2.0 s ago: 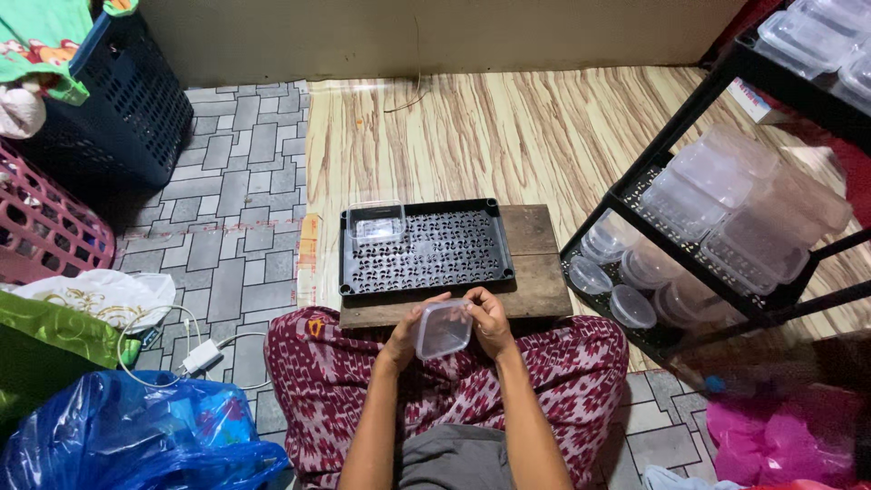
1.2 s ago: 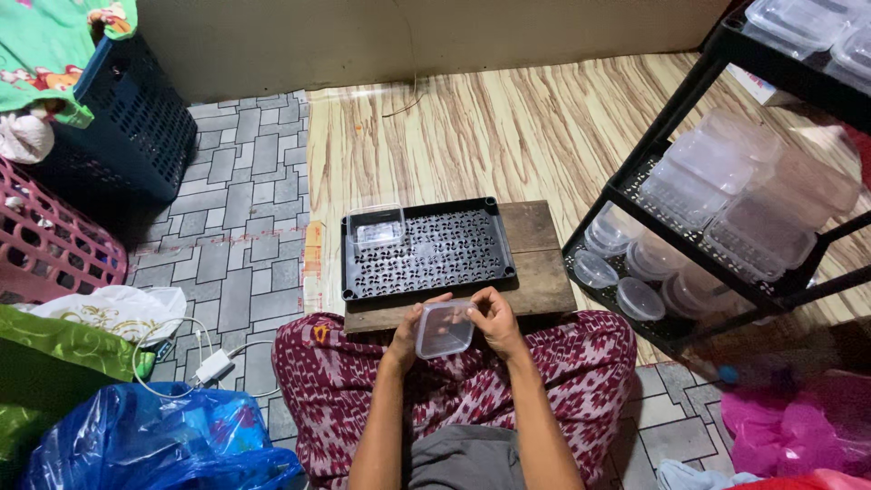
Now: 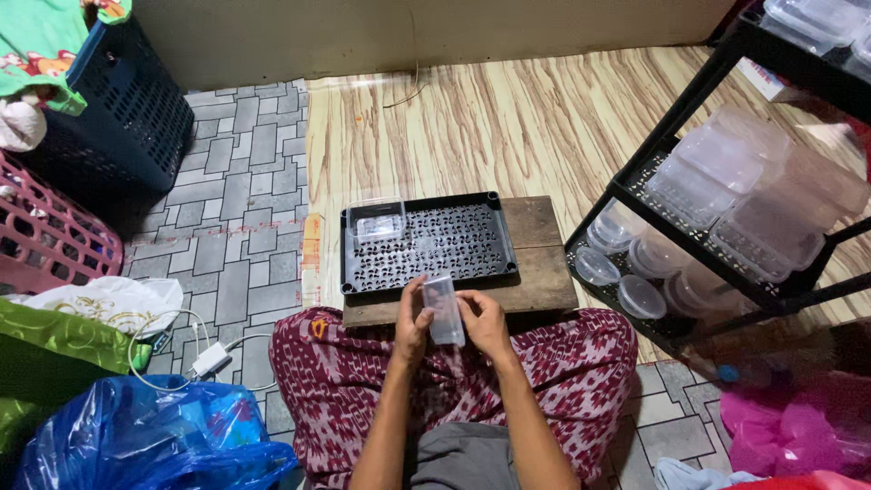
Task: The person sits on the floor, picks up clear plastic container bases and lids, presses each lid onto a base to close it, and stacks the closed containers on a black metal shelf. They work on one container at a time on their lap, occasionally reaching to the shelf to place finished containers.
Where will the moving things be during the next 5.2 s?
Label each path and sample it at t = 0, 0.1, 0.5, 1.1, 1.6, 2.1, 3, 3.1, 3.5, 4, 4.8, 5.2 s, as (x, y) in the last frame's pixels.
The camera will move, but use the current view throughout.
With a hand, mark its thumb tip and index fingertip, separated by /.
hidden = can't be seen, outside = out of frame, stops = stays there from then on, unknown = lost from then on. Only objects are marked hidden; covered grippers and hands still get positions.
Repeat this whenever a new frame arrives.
clear rectangular plastic lid: (452, 309) (449, 304) (449, 311) (446, 311) (444, 295) (444, 295) (450, 299) (450, 298) (449, 297) (437, 294) stops
left hand: (437, 301)/(427, 259) (439, 303)/(419, 267) (461, 316)/(423, 279) (457, 317)/(420, 284) (449, 322)/(405, 280) (451, 322)/(405, 281) (435, 319)/(416, 278) (439, 323)/(416, 282) (438, 324)/(411, 282) (436, 325)/(405, 284) (444, 324)/(422, 293) (440, 324)/(412, 289)
right hand: (454, 291)/(449, 288) (461, 287)/(453, 286) (458, 297)/(455, 291) (460, 296)/(461, 289) (455, 311)/(460, 297) (454, 308)/(461, 294) (449, 310)/(457, 297) (449, 309)/(457, 296) (453, 308)/(458, 299) (461, 311)/(458, 301) (459, 304)/(463, 298) (451, 310)/(458, 295)

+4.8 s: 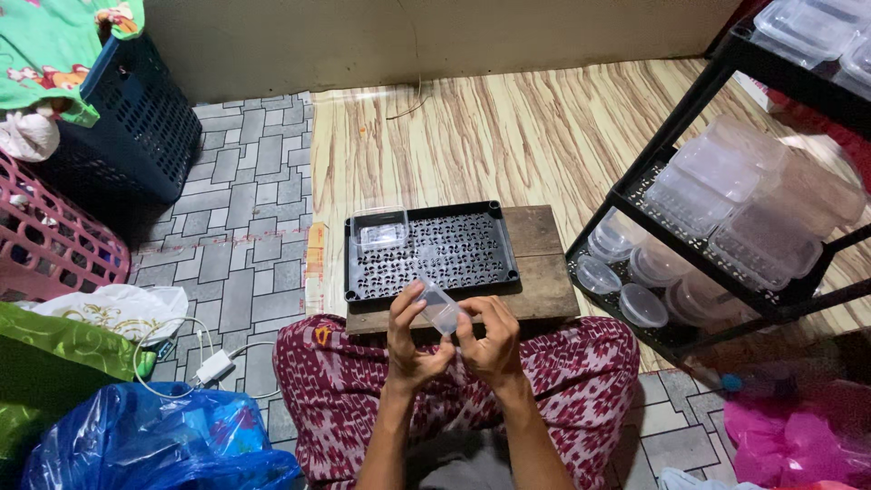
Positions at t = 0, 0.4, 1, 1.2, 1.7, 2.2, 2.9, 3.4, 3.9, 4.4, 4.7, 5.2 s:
clear rectangular plastic lid: (444, 301) (441, 300) (434, 295) (429, 293) (427, 296) (426, 295) (434, 302) (436, 301) (438, 302) (458, 307) (451, 310) (429, 300)
left hand: (446, 332)/(424, 301) (442, 331)/(414, 297) (405, 307)/(401, 287) (424, 315)/(398, 281) (429, 317)/(387, 280) (422, 316)/(387, 280) (411, 308)/(407, 287) (417, 309)/(414, 285) (412, 310)/(412, 283) (417, 322)/(398, 283) (450, 322)/(414, 283) (394, 306)/(401, 291)

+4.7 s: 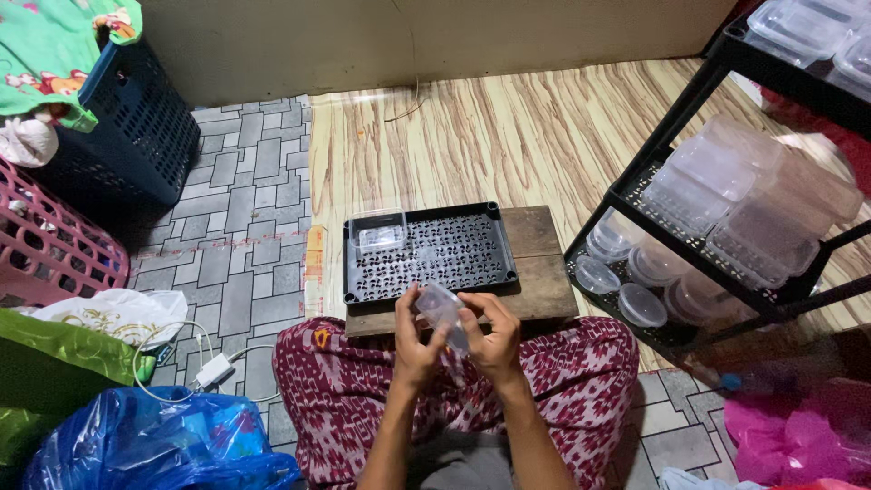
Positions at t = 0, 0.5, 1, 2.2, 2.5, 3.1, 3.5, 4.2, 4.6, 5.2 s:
clear rectangular plastic container base: (442, 317) (423, 311) (430, 313) (431, 314) (423, 311) (425, 311) (420, 308) (426, 310) (426, 312) (436, 311)
clear rectangular plastic lid: (450, 312) (428, 302) (435, 302) (438, 304) (429, 300) (431, 299) (425, 297) (431, 299) (431, 301) (446, 305)
left hand: (449, 323)/(414, 285) (394, 308)/(400, 293) (417, 321)/(397, 287) (434, 321)/(409, 288) (423, 315)/(397, 286) (434, 320)/(402, 284) (412, 311)/(397, 286) (408, 305)/(423, 294) (408, 309)/(415, 292) (449, 337)/(406, 279)
right hand: (461, 308)/(463, 294) (458, 323)/(460, 305) (457, 316)/(463, 305) (457, 311)/(461, 305) (455, 316)/(461, 306) (459, 314)/(463, 308) (453, 320)/(458, 307) (451, 318)/(454, 307) (457, 317)/(457, 309) (451, 324)/(460, 292)

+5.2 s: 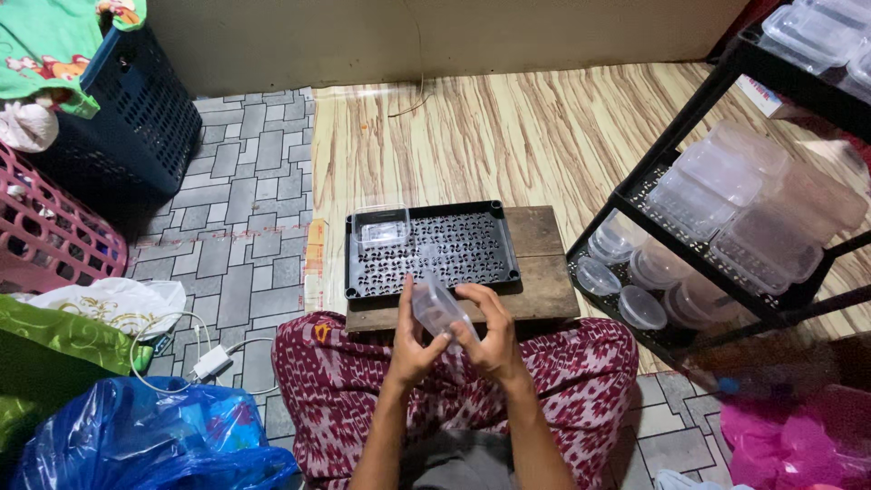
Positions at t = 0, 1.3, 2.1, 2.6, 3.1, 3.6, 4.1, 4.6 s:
left hand: (450, 334)/(407, 275) (452, 324)/(417, 285) (454, 325)/(413, 290) (449, 320)/(422, 293) (458, 327)/(405, 284) (454, 332)/(410, 283) (434, 335)/(407, 282) (431, 333)/(412, 287)
right hand: (453, 322)/(462, 290) (462, 312)/(467, 302) (461, 313)/(465, 302) (468, 309)/(466, 301) (457, 314)/(461, 302) (460, 312)/(460, 304) (439, 337)/(453, 286) (446, 323)/(449, 292)

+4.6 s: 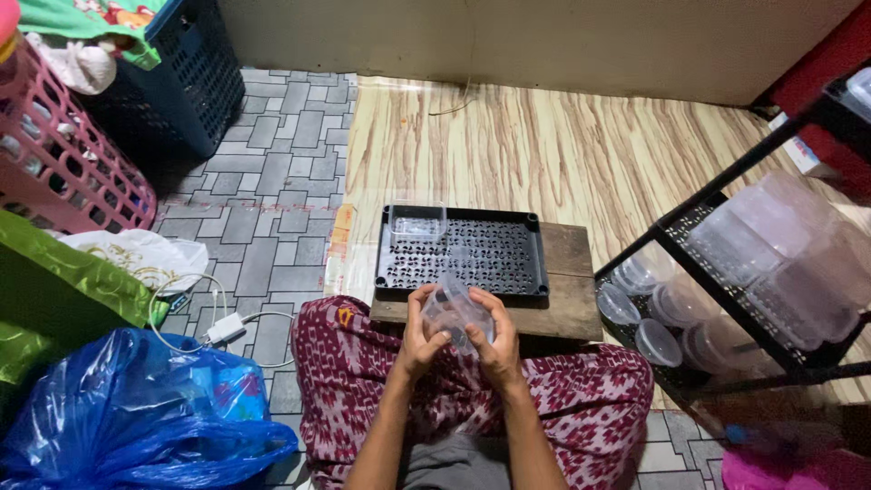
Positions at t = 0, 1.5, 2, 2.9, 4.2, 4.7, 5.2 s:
clear rectangular plastic container base: (450, 317) (431, 307) (447, 306) (448, 306) (443, 319) (430, 327) (431, 337)
clear rectangular plastic lid: (464, 308) (438, 299) (454, 300) (459, 299) (464, 314) (472, 318) (483, 328)
left hand: (448, 334)/(434, 286) (395, 294)/(435, 290) (420, 307)/(415, 277) (453, 331)/(427, 279) (425, 327)/(427, 281) (416, 327)/(422, 283) (420, 337)/(427, 290)
right hand: (466, 326)/(472, 296) (466, 321)/(464, 305) (472, 316)/(472, 307) (474, 318)/(476, 307) (452, 339)/(470, 294) (460, 345)/(474, 300) (477, 357)/(487, 305)

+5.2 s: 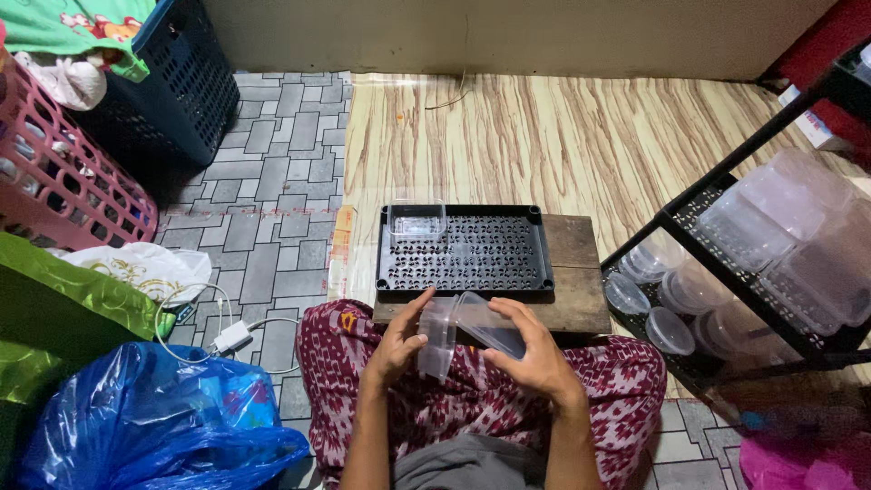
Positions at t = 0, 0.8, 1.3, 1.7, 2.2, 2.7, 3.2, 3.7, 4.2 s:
clear rectangular plastic container base: (437, 336) (429, 234) (422, 216) (423, 224) stops
clear rectangular plastic lid: (489, 325) (484, 241) (463, 216) (460, 221) (459, 232) (455, 232) (459, 239) (463, 246) (427, 283)
left hand: (425, 337)/(431, 289) (408, 258)/(398, 222) (393, 220)/(388, 201) (393, 235)/(387, 218) (394, 247)/(386, 228) (393, 249)/(389, 234) (390, 248)/(390, 233) (384, 268)/(383, 252) (396, 282)/(392, 269)
right hand: (483, 356)/(492, 302) (492, 250)/(480, 228) (460, 217)/(460, 201) (453, 233)/(461, 215) (454, 242)/(460, 223) (450, 242)/(458, 223) unknown

